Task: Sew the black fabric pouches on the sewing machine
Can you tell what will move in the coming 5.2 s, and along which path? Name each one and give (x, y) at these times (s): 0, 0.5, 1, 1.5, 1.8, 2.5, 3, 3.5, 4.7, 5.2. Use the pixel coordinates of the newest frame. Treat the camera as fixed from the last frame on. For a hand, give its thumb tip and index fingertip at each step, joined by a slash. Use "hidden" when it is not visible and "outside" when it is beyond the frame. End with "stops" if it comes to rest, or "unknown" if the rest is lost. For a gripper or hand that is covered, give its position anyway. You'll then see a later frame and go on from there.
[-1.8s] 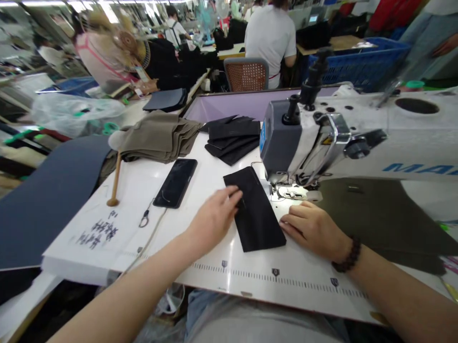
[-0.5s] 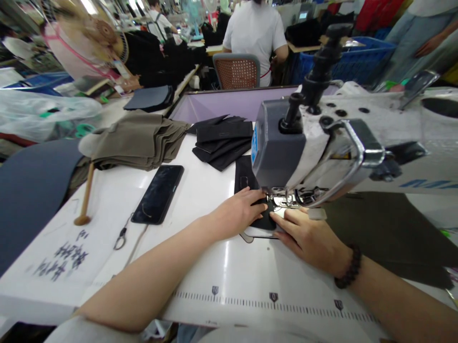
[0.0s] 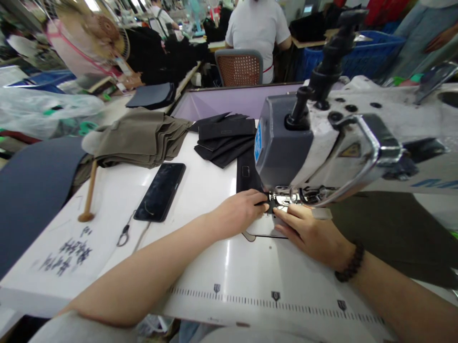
black fabric pouch: (253, 181) (249, 172) (236, 184) (234, 220) (234, 210) (229, 186) (242, 148) (242, 154) stops
olive and black fabric pouch piece: (390, 232) (390, 232) (390, 232) (390, 232) (390, 232) (390, 232) (373, 223) (392, 221) stops
left hand: (268, 213)/(267, 211) (266, 201)/(264, 203) (266, 224)/(262, 215) (265, 251)/(268, 242) (264, 237)/(269, 229) (262, 209)/(266, 207) (233, 170)/(241, 160) (242, 276)/(258, 263) (328, 234)/(339, 234) (330, 234)/(335, 239)
right hand: (279, 226)/(274, 213) (278, 223)/(275, 213) (282, 228)/(276, 217) (282, 249)/(280, 244) (280, 239)/(277, 231) (288, 228)/(282, 221) (357, 251)/(349, 242) (378, 256)/(364, 247) (374, 258)/(367, 260) (368, 246)/(363, 254)

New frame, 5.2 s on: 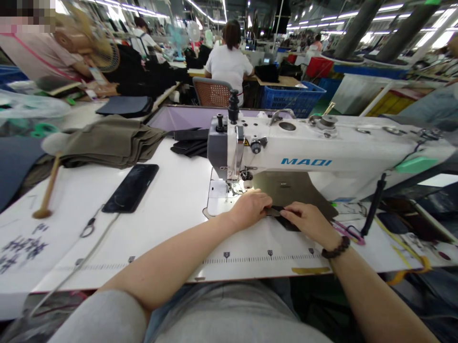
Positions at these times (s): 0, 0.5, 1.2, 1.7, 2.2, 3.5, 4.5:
olive and black fabric pouch piece: (292, 195) (322, 199) (190, 238) (181, 237) (192, 224) (198, 220) (200, 222)
left hand: (264, 209)/(267, 211) (277, 237)/(274, 215) (169, 237)/(167, 201) (157, 299)/(182, 263) (164, 256)/(183, 239) (166, 236)/(173, 223) (167, 236)/(172, 221)
right hand: (282, 211)/(283, 219) (342, 200)/(329, 193) (280, 211)/(273, 201) (233, 287)/(219, 255) (237, 239)/(233, 240) (233, 225)/(232, 218) (233, 227)/(237, 215)

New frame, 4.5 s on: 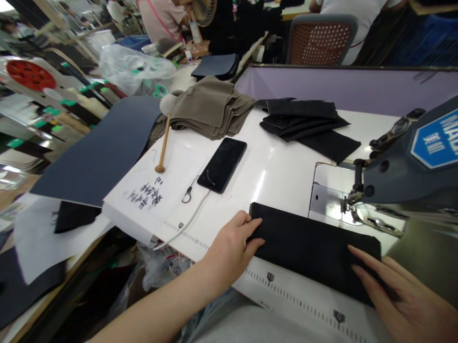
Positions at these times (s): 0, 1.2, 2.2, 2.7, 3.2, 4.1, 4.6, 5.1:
olive and black fabric pouch piece: (312, 250) (303, 242) (308, 237) (332, 207) (333, 199) (333, 197) (342, 217) (339, 206)
left hand: (259, 239)/(264, 221) (266, 232)/(262, 219) (293, 245)/(297, 209) (348, 241)/(341, 207) (338, 229)/(344, 209) (342, 217)/(345, 204) unknown
right hand: (360, 277)/(354, 251) (362, 264)/(351, 247) (340, 297)/(327, 253) (369, 278)/(350, 259) (367, 257)/(352, 238) (357, 247)/(350, 229) (353, 242)/(347, 221) (350, 257)/(350, 240)

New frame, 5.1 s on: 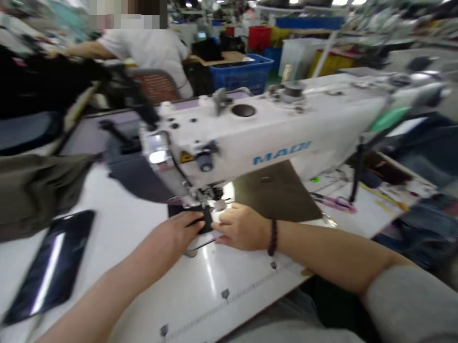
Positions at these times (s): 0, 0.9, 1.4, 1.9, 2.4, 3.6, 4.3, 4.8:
olive and black fabric pouch piece: (190, 215) (181, 204) stops
left hand: (192, 228)/(204, 230) (201, 234)/(201, 233) (198, 231)/(199, 233) (189, 226)/(193, 230) (197, 227)/(201, 230) (192, 228)/(195, 232) (191, 222)/(192, 227) (203, 230)/(204, 233)

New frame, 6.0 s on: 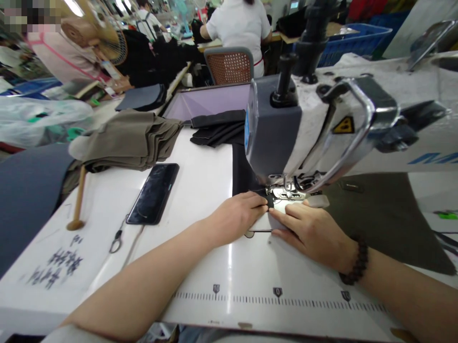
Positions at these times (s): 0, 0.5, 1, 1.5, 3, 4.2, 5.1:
olive and black fabric pouch piece: (248, 176) (245, 166) (242, 166) (236, 169) (225, 196) (222, 245) (186, 235)
left hand: (266, 215)/(268, 212) (261, 200)/(264, 200) (263, 205)/(265, 203) (261, 204)/(265, 204) (259, 214)/(266, 206) (248, 295)/(267, 277) (178, 249)/(189, 223)
right hand: (275, 229)/(271, 214) (273, 220)/(269, 202) (273, 220)/(270, 203) (273, 219)/(270, 203) (274, 224)/(271, 208) (291, 220)/(304, 233) (288, 229)/(291, 234)

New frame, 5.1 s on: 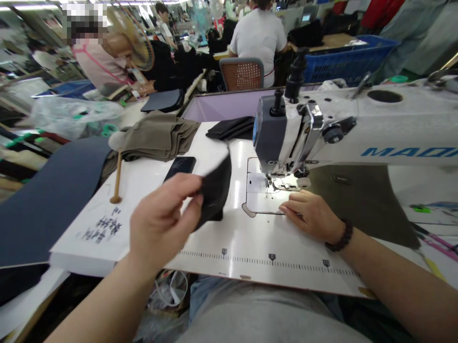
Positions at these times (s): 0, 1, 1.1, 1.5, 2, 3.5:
olive and black fabric pouch piece: (213, 191) (231, 211) (232, 210) (233, 208) (232, 201) (233, 195)
left hand: (207, 200)/(217, 182) (266, 219)/(266, 203) (265, 217)/(265, 202) (267, 214)/(264, 201) (265, 208)/(264, 195) (267, 202)/(267, 188)
right hand: (282, 208)/(285, 215) (276, 211)/(274, 204) (276, 210)/(274, 203) (274, 207)/(273, 195) stops

